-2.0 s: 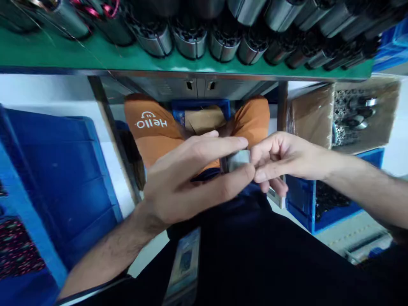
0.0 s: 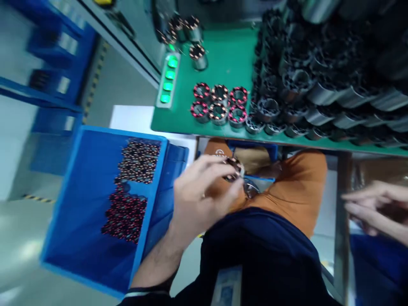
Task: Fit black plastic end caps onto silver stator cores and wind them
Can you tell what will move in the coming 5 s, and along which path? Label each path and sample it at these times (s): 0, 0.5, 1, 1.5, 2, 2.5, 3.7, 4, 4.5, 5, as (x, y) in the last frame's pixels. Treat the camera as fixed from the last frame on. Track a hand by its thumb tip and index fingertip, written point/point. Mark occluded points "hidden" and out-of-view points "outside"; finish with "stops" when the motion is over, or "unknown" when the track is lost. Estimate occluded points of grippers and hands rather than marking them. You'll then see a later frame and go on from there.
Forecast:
copper-wound silver stator: (233, 169) (182, 96) (186, 97) stops
copper-wound silver stator: (198, 56) (198, 56) (192, 43) (320, 211) (343, 185) (309, 186) (287, 207) (274, 197) (269, 195) (272, 202)
left hand: (236, 175)/(237, 174) (183, 89)/(182, 85) (199, 39)/(193, 50) (315, 225)/(334, 192) (263, 187)/(265, 191) (297, 181)/(290, 186) (295, 227)/(310, 191) (299, 209)/(291, 189) (298, 214)/(285, 187) (292, 206)/(284, 190)

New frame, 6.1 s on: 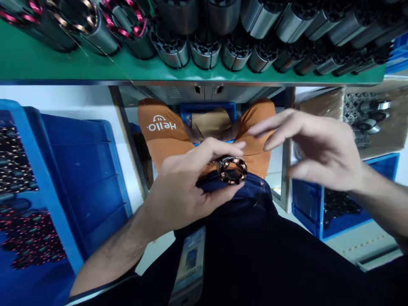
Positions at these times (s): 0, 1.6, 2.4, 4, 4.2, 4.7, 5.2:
copper-wound silver stator: (232, 169) (236, 163) (258, 169) (226, 144) (213, 152) (185, 163) (185, 143)
blue-handled wire cutters: hidden hidden hidden hidden (256, 164) (234, 165) (227, 150)
left hand: (239, 179)/(245, 159) (237, 169)/(245, 151) (250, 171)/(262, 179) (250, 146)/(234, 150) (244, 148)/(221, 155) (214, 159)/(194, 166) (190, 142)/(192, 148)
right hand: (263, 172)/(262, 159) (250, 170)/(285, 172) (283, 190)/(274, 179) unknown

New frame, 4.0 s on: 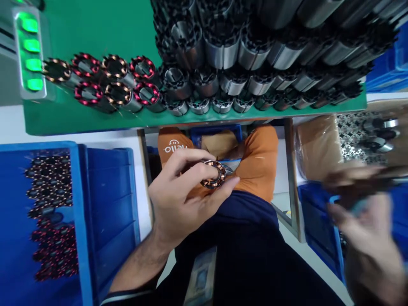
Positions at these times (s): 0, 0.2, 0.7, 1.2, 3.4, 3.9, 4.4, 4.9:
copper-wound silver stator: (212, 173) (200, 181) (179, 189) (180, 172) (37, 223) hidden hidden hidden
red-wound silver stator: (93, 97) (93, 97) (93, 97) (93, 97) (93, 97) (93, 97) (33, 89) (173, 185)
blue-handled wire cutters: hidden (245, 189) (225, 190) (221, 174) (227, 166) (212, 172) (223, 176) (221, 184)
left hand: (235, 174)/(217, 179) (226, 177)/(206, 183) (202, 186)/(185, 192) (182, 173)/(187, 176) (53, 214)/(45, 218) outside (71, 107)/(63, 105) (199, 178)/(178, 185)

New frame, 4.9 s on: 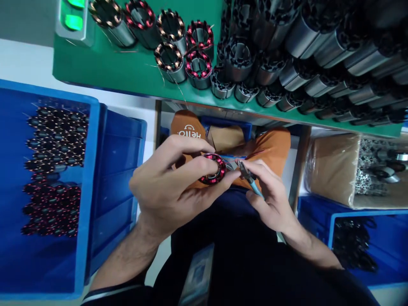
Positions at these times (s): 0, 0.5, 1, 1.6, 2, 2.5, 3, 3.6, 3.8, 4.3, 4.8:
copper-wound silver stator: (112, 20) (112, 20) (112, 20) (112, 20) (112, 20) (112, 20) (112, 20) (114, 17) (67, 15) (213, 167) (216, 171)
red-wound silver stator: (212, 168) (211, 170) (209, 151) (221, 154) (188, 146) (19, 191) outside hidden hidden hidden hidden
blue-handled wire cutters: (249, 178) (248, 180) (239, 167) (243, 171) (246, 162) (246, 159) (245, 157) (237, 168) (246, 171) (249, 177) (251, 180)
left hand: (238, 167)/(217, 169) (230, 170)/(215, 175) (221, 153)/(215, 159) (234, 157)/(228, 160) (195, 145)/(197, 153) (46, 178)/(34, 184) (32, 164)/outside (138, 43)/(112, 26) (140, 78)/(98, 58) (239, 167)/(216, 172) (240, 177)/(222, 179)
right hand: (248, 192)/(235, 161) (246, 191)/(229, 163) (242, 175)/(234, 151) (239, 171)/(233, 150) (238, 171)/(235, 147) unknown

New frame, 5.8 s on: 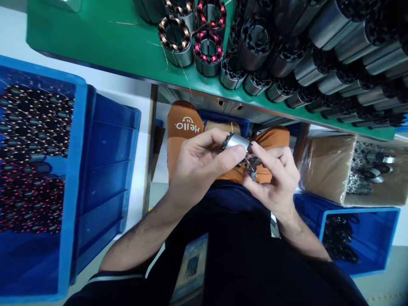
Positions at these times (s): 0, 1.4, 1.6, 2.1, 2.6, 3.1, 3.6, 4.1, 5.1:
copper-wound silver stator: (237, 147) (19, 171) (13, 165) hidden hidden hidden hidden hidden hidden
red-wound silver stator: (150, 8) (150, 8) (150, 8) outside (185, 115) (221, 159) (220, 162) (231, 143) (214, 134)
blue-handled wire cutters: (251, 167) (237, 163) (235, 164) (234, 168) (254, 173) (253, 170) (253, 176) (249, 162) (245, 152)
left hand: (257, 147)/(239, 155) (44, 165)/(32, 167) (37, 164)/(20, 165) outside (206, 121)/(202, 110) (248, 168)/(231, 166) (242, 168)/(228, 167) (244, 143)/(237, 148) (227, 127)/(221, 141)
right hand: (248, 165)/(244, 141) (234, 172)/(231, 157) (231, 175)/(226, 159) (232, 177)/(226, 157) (247, 179)/(237, 154) (248, 182)/(238, 148) (251, 183)/(232, 158) (249, 165)/(243, 140) (243, 163)/(240, 136)

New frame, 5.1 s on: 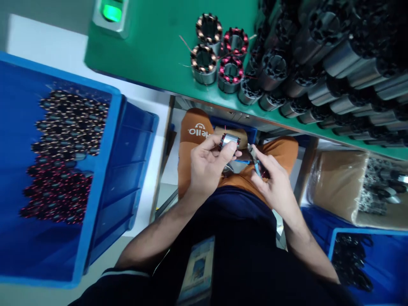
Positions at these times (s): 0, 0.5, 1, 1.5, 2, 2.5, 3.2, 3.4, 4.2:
red-wound silver stator: (230, 144) (60, 174) (60, 166) hidden hidden hidden hidden hidden hidden
copper-wound silver stator: (204, 64) (204, 64) (204, 64) (208, 61) (198, 68) (229, 167) (231, 172) (229, 167) (250, 160)
blue-handled wire cutters: (256, 162) (255, 161) (252, 164) (240, 170) (254, 170) (261, 183) (263, 186) (268, 178) (263, 177)
left hand: (245, 140)/(236, 151) (75, 166)/(66, 168) (76, 164)/(54, 165) (210, 79)/(205, 56) (208, 86)/(209, 93) (257, 174)/(237, 174) (254, 178)/(235, 180) (253, 180)/(235, 176) (272, 173)/(253, 168)
right hand: (254, 172)/(252, 146) (247, 170)/(266, 139) (247, 172)/(258, 145) (241, 181)/(244, 148) (250, 180)/(247, 166) (256, 192)/(242, 165) (259, 195)/(241, 172) (263, 185)/(250, 165) (256, 178)/(255, 157)

